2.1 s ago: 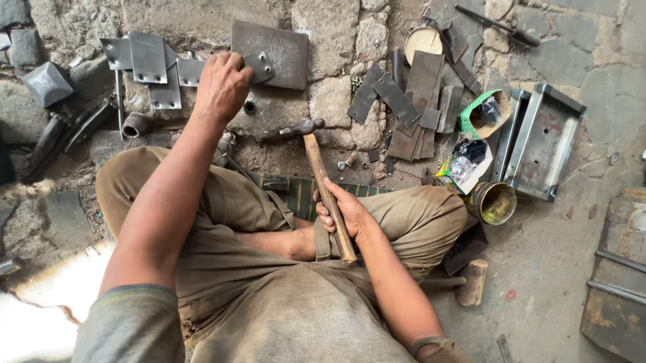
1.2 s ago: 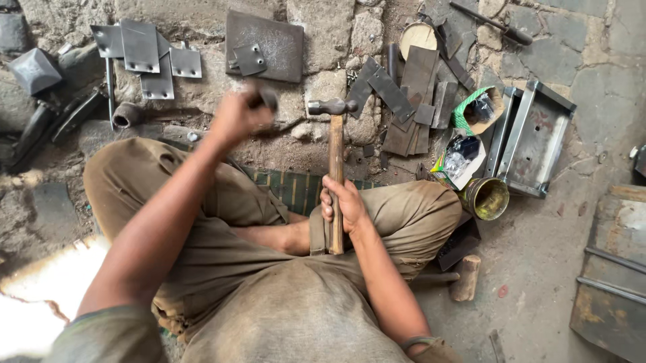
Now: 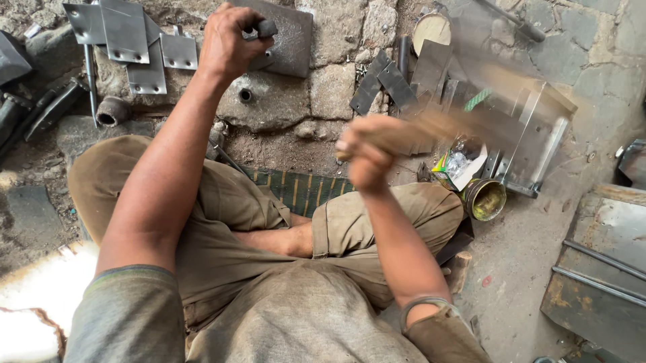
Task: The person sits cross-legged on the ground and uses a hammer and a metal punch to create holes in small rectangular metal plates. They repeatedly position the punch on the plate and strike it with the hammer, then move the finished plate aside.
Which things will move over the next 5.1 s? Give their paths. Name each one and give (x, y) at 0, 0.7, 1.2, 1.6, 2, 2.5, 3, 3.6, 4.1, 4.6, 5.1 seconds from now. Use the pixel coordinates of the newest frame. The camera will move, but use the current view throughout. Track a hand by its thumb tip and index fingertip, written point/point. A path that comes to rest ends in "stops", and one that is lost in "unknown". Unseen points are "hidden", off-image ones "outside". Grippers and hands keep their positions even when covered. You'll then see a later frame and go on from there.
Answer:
ball-peen hammer with wooden handle: (459, 123) (380, 104) (526, 163) (351, 99) (345, 146) (323, 123) (482, 186) (304, 90) (583, 182) (553, 166) (330, 85)
short steel punch: (262, 30) (258, 33) (265, 41) (256, 29) (279, 95) (300, 161) stops
small dark metal plate with holes: (259, 58) (259, 58) (259, 58) (259, 58) (258, 52) (239, 49) (241, 51) (244, 51) (239, 31) stops
left hand: (267, 38)/(261, 25) (264, 43)/(258, 30) (268, 48)/(258, 37) (264, 35)/(255, 24) (262, 80)/(243, 51) (230, 41)/(223, 29) (240, 50)/(228, 39) (241, 47)/(224, 39) (234, 32)/(223, 24) stops
right hand: (371, 137)/(361, 119) (369, 156)/(353, 155) (405, 198)/(398, 161) (352, 144)/(342, 147) (346, 168)/(336, 180) (324, 147)/(323, 156) (376, 152)/(359, 116) (312, 118)/(314, 128) (493, 192)/(458, 139) (410, 144)/(388, 134) (330, 115)/(326, 114)

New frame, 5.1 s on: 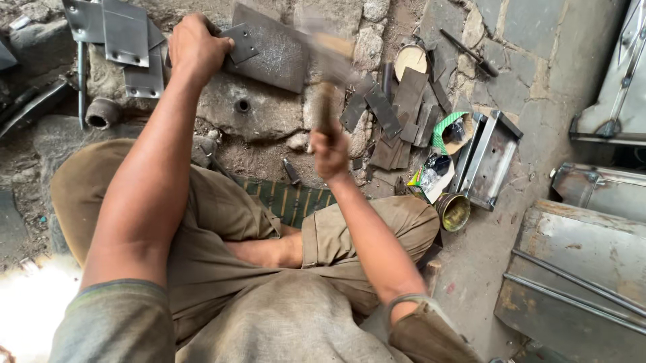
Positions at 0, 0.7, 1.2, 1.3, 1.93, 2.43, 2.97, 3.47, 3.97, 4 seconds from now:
ball-peen hammer with wooden handle: (324, 101) (309, 87) (292, 79) (299, 85) (331, 176) (317, 177) (338, 149) (315, 107) (329, 96) (299, 91)
small dark metal plate with holes: (239, 44) (239, 51) (240, 52) (241, 51) (287, 74) stops
pyramid-topped steel block: (5, 54) (5, 54) (5, 54) (5, 54) (5, 54) outside (266, 60) (270, 61) (246, 42) (245, 44)
left hand: (229, 44)/(214, 37) (234, 52)/(215, 43) (233, 50)/(216, 42) (233, 49)/(215, 42) (259, 47)/(254, 20) (5, 66)/outside (250, 85)/(252, 38) (259, 81)/(267, 33) (239, 69)/(243, 19) (240, 70)/(244, 21)
right hand: (324, 129)/(318, 127) (319, 119)/(308, 122) (303, 123)/(300, 134) (305, 121)/(302, 132) (340, 174)/(324, 196) (327, 173)/(306, 186) (336, 169)/(330, 172) (338, 135)/(337, 136) (325, 122)/(327, 122) (301, 112)/(306, 120)

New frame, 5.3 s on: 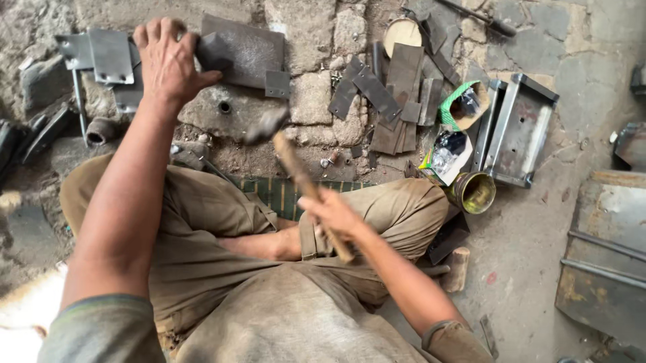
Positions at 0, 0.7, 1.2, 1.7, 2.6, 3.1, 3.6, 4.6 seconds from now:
ball-peen hammer with wooden handle: (303, 179) (296, 204) (296, 202) (504, 171) (363, 75) (319, 150) (310, 187) (310, 187)
small dark metal plate with holes: (278, 84) (258, 61) hidden hidden hidden (238, 68) stops
pyramid-topped steel block: (213, 51) (146, 7) (246, 60) (247, 62) (252, 53) (213, 76) (161, 132) (50, 254)
long dark steel chisel: (30, 136) (30, 136) (30, 136) (30, 136) (30, 136) hidden hidden (200, 33)
left hand: (218, 78)/(192, 44) (158, 41)/(138, 23) (248, 88)/(238, 42) (250, 84)/(240, 44) (254, 80)/(247, 36) (219, 99)/(203, 56) (57, 221)/(17, 209) (200, 30)/(185, 16)
right hand: (303, 201)/(305, 202) (273, 71)/(275, 67) (288, 200)/(292, 199) (363, 128)/(376, 103) (346, 136)/(342, 129) (325, 155)/(319, 169) (270, 95)/(274, 52) (294, 138)/(304, 116)

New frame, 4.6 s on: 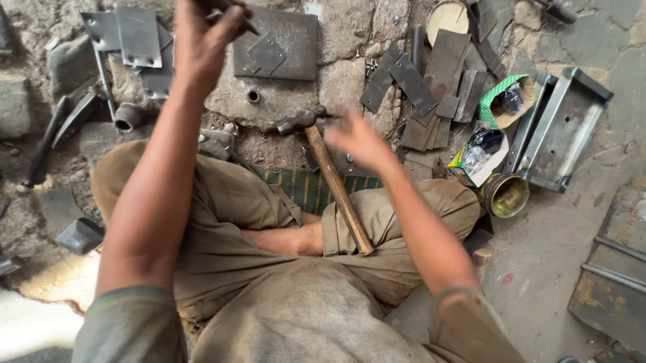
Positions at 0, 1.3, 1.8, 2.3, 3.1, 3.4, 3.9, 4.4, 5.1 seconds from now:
ball-peen hammer with wooden handle: (333, 182) (372, 102) (376, 131) (370, 107) (345, 175) (341, 175) (336, 176) (333, 173) (347, 182)
short steel punch: (309, 158) (309, 158) (309, 158) (309, 158) (309, 158) (309, 158) (309, 158) (309, 158) (305, 110)
small grey metal plate with holes: (189, 55) (189, 55) (189, 55) (189, 55) (189, 55) (214, 48) (254, 38) (277, 51) (277, 51)
long dark steel chisel: (230, 12) hidden (265, 43) (280, 43) (274, 82) (189, 27) (209, 26) (261, 120) (258, 174)
right hand: (321, 130)/(332, 105) (362, 122)/(363, 119) (370, 148)/(366, 148) (358, 124)/(359, 110) (346, 152)/(334, 167) (341, 151)/(329, 165) (334, 155)/(324, 169) (331, 152)/(323, 163) (346, 172)/(337, 180)

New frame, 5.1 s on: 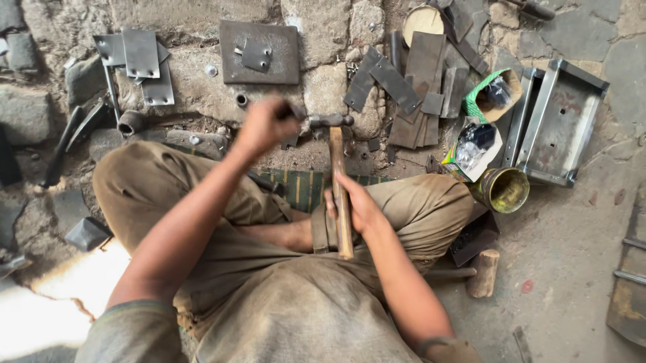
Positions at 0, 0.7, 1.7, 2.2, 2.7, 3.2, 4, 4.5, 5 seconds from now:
ball-peen hammer with wooden handle: (339, 182) (348, 174) (467, 78) (367, 87) (349, 148) (376, 115) (328, 106) (334, 143) (518, 131)
short steel punch: (291, 111) (258, 34) (267, 40) (248, 28) (255, 45) (266, 53) (264, 61) (255, 155) (255, 155)
left hand: (295, 119)/(290, 113) (265, 44)/(257, 40) (272, 51)/(265, 43) (260, 40)/(252, 35) (263, 56)/(255, 49) (270, 60)/(269, 48) (270, 71)/(270, 57) (252, 56)/(219, 35) (245, 57)/(231, 59)
right hand: (338, 172)/(331, 181) (338, 193)/(339, 185) (411, 118)/(399, 98) (361, 125)/(357, 124) (348, 169)/(344, 172) (367, 156)/(359, 153) (332, 137)/(333, 138) (338, 162)/(339, 169) (400, 117)/(395, 91)

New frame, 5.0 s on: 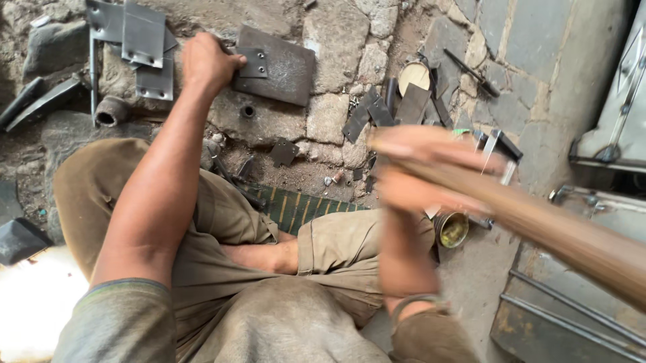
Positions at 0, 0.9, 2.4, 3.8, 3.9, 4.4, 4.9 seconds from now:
ball-peen hammer with wooden handle: (530, 212) (365, 118) (414, 149) (347, 129) (368, 111) (306, 103) (300, 106)
small grey metal plate with holes: (251, 63) (257, 45) (250, 60) (257, 64) (250, 64) (254, 65) (255, 65)
left hand: (243, 60)/(226, 57) (243, 50)/(235, 47) (238, 53)/(218, 51) (255, 61)/(259, 29) (242, 62)/(228, 29) (245, 68)/(214, 41) (248, 68)/(216, 39)
right hand: (428, 175)/(425, 150) (350, 171)/(338, 173) (348, 171)/(334, 165) (349, 175)/(333, 180) (358, 174)/(339, 171) (314, 141)/(310, 153) (308, 145)/(305, 157)

